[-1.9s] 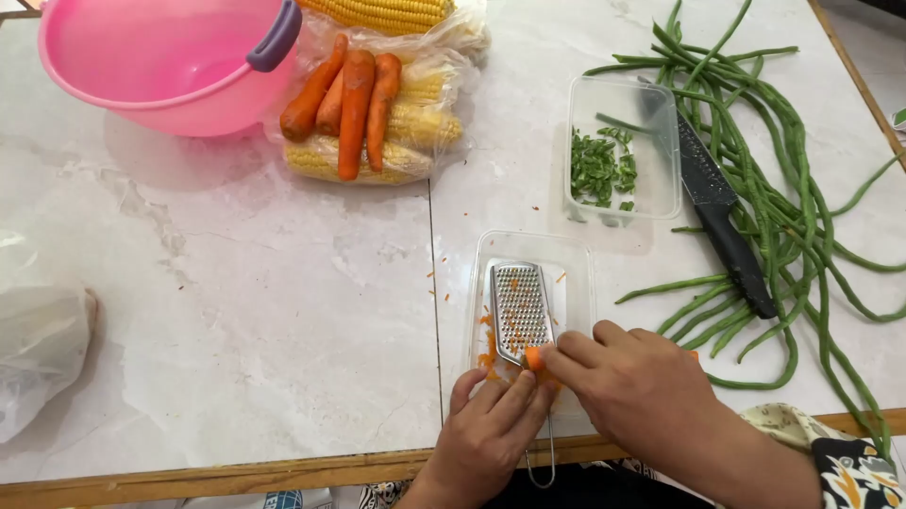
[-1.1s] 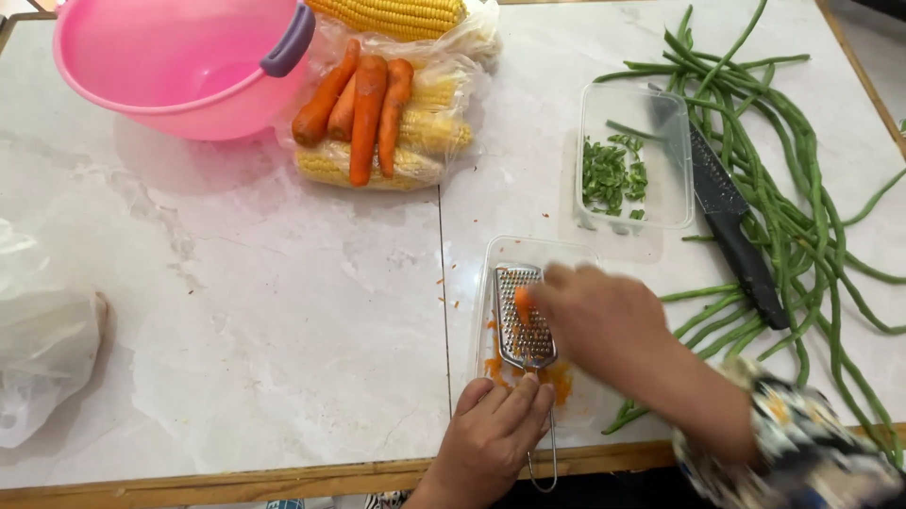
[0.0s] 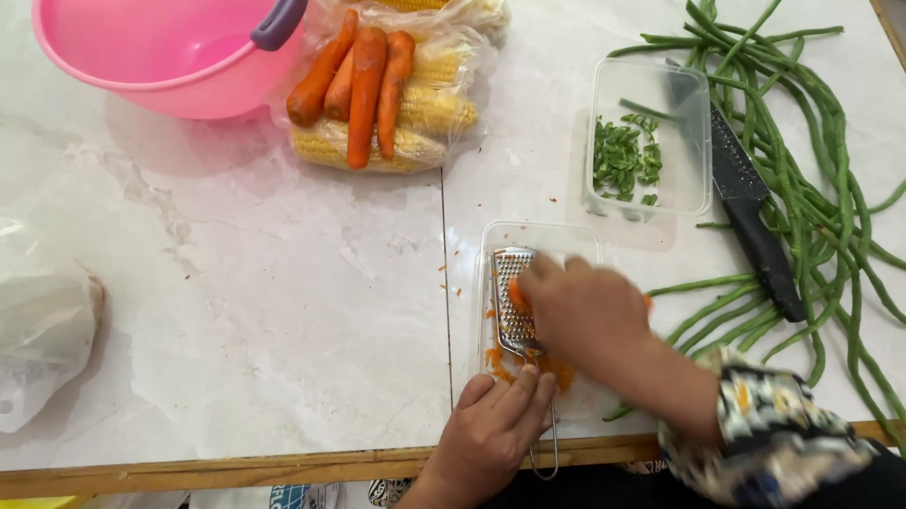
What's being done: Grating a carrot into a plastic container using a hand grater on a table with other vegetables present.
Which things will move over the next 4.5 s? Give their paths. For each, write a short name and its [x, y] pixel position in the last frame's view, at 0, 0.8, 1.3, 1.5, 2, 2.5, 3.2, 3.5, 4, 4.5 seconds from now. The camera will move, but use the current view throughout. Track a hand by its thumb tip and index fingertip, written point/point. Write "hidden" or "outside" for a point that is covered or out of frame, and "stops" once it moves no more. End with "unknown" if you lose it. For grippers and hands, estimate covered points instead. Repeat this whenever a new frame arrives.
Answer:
short orange carrot: [558, 296] [553, 307] [548, 299] [545, 301] [545, 290] [547, 255] [569, 320] [574, 304] [549, 305] [545, 255]
left hand: [549, 408]/[549, 380] [549, 402]/[548, 374] [542, 402]/[545, 375] [544, 400]/[548, 374] [546, 401]/[543, 373] [549, 406]/[548, 379] [501, 358]/[507, 321] [516, 376]/[533, 339] [548, 399]/[554, 377] [546, 400]/[552, 378]
right hand: [536, 290]/[544, 290] [544, 323]/[535, 297] [545, 315]/[542, 303] [549, 321]/[537, 312] [541, 291]/[540, 296] [539, 255]/[536, 261] [574, 314]/[546, 317] [576, 314]/[559, 308] [554, 321]/[550, 305] [545, 258]/[546, 262]

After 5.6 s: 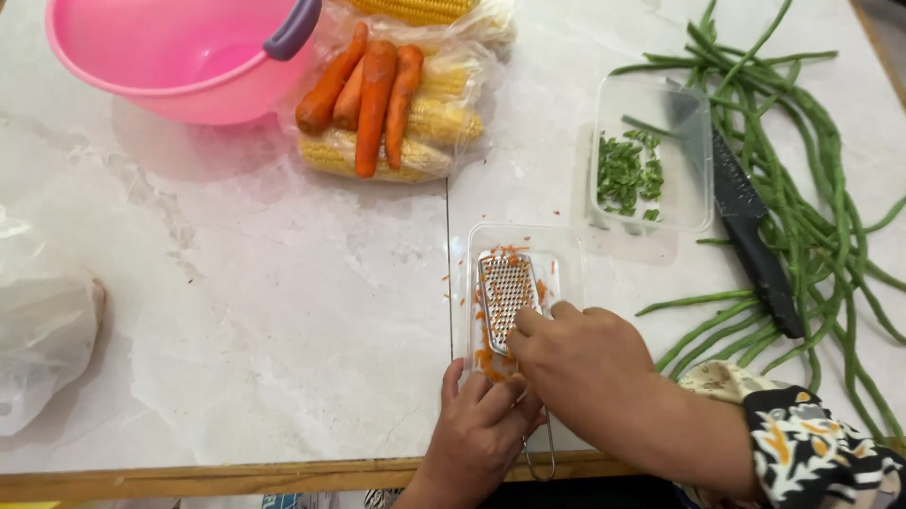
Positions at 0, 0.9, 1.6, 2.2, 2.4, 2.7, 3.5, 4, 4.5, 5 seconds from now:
short orange carrot: [544, 348] [551, 301] [546, 342] [530, 295] [532, 274] [553, 306] [531, 263] [533, 295] [543, 345] [528, 334]
left hand: [539, 400]/[536, 387] [540, 411]/[543, 386] [538, 408]/[544, 386] [537, 412]/[540, 386] [535, 410]/[538, 385] [534, 411]/[540, 386] [537, 422]/[540, 404] [576, 481]/[537, 389] [537, 414]/[530, 387] [539, 415]/[528, 387]
right hand: [537, 356]/[538, 364] [547, 316]/[530, 294] [558, 375]/[548, 352] [523, 299]/[526, 302] [505, 266]/[512, 273] [527, 311]/[522, 299] [530, 267]/[542, 275] [528, 307]/[529, 294] [566, 370]/[544, 355] [549, 356]/[536, 349]

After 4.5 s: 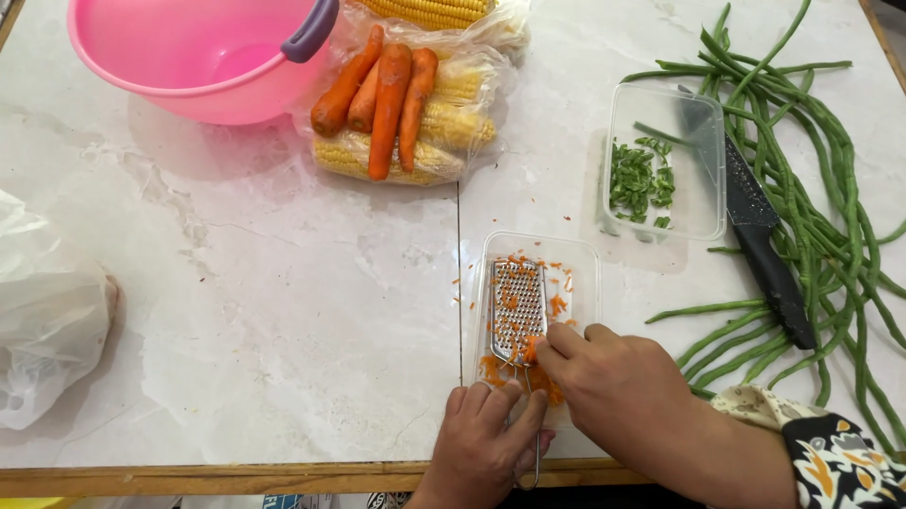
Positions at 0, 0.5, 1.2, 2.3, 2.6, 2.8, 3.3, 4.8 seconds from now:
short orange carrot: [552, 352] [538, 341] [528, 279] [541, 284] [530, 284] [528, 288] [525, 275] [532, 271]
right hand: [576, 378]/[553, 362] [558, 363]/[545, 357] [532, 280]/[528, 282] [536, 286]/[531, 290] [512, 282]/[532, 285] [518, 290]/[524, 299] [508, 270]/[527, 274] [523, 273]/[538, 280]

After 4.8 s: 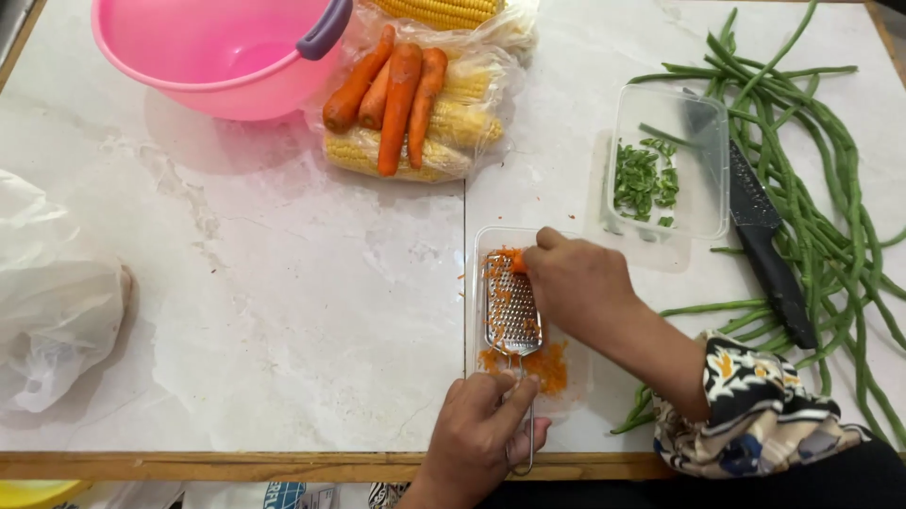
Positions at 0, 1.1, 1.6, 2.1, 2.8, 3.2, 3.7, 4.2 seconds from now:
short orange carrot: [535, 264] [531, 268] [546, 314] [533, 280] [519, 279] [540, 283] [541, 322] [528, 322]
right hand: [527, 266]/[541, 273] [533, 284]/[523, 261] [545, 320]/[533, 309] [518, 278]/[523, 279] [519, 282]/[524, 289] [543, 296]/[525, 271] [545, 328]/[526, 315] [524, 325]/[527, 324]

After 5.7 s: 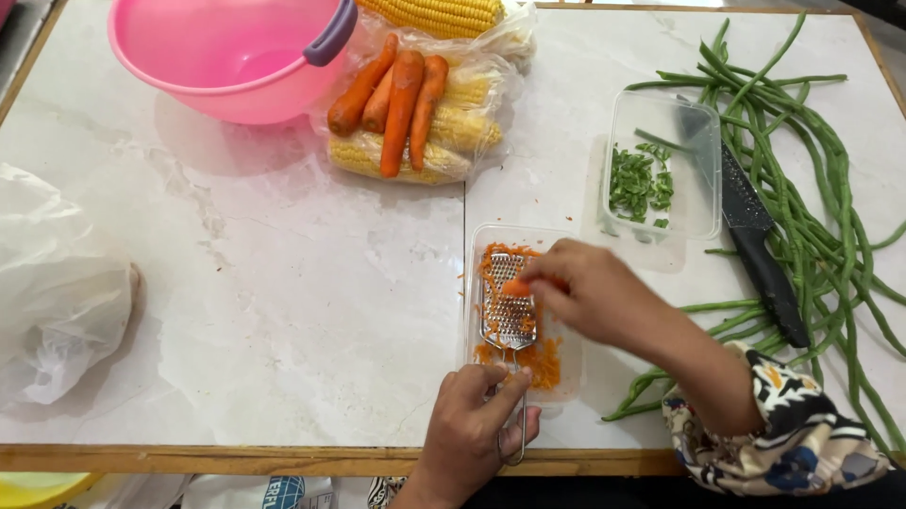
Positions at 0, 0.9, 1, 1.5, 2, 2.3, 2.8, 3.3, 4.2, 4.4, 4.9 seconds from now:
short orange carrot: [532, 287] [523, 326] [520, 279] [516, 261] [540, 316] [527, 313] [523, 297] [518, 264] [508, 262] [515, 262] [547, 304]
right hand: [531, 285]/[515, 286] [518, 333]/[530, 335] [508, 275]/[521, 275] [505, 256]/[515, 258] [540, 322]/[521, 309] [526, 316]/[510, 303] [513, 296]/[510, 287] [509, 257]/[511, 258] [501, 258]/[510, 263] [502, 263]/[506, 253] [556, 307]/[542, 313]

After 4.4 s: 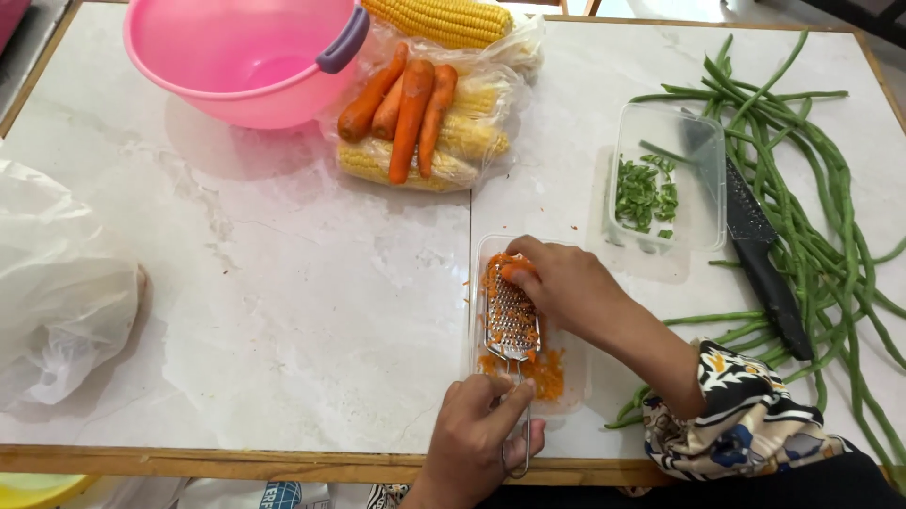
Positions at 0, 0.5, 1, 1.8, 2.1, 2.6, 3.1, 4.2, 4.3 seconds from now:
short orange carrot: [521, 270] [553, 312] [532, 331] [518, 311] [513, 277] [510, 265] [536, 308] [522, 346] [515, 311]
right hand: [508, 271]/[512, 261] [562, 316]/[548, 322] [535, 336]/[519, 324] [515, 312]/[528, 318] [503, 274]/[506, 265] [511, 269]/[516, 271] [529, 319]/[517, 303] [518, 348]/[519, 347] [507, 311]/[525, 316]

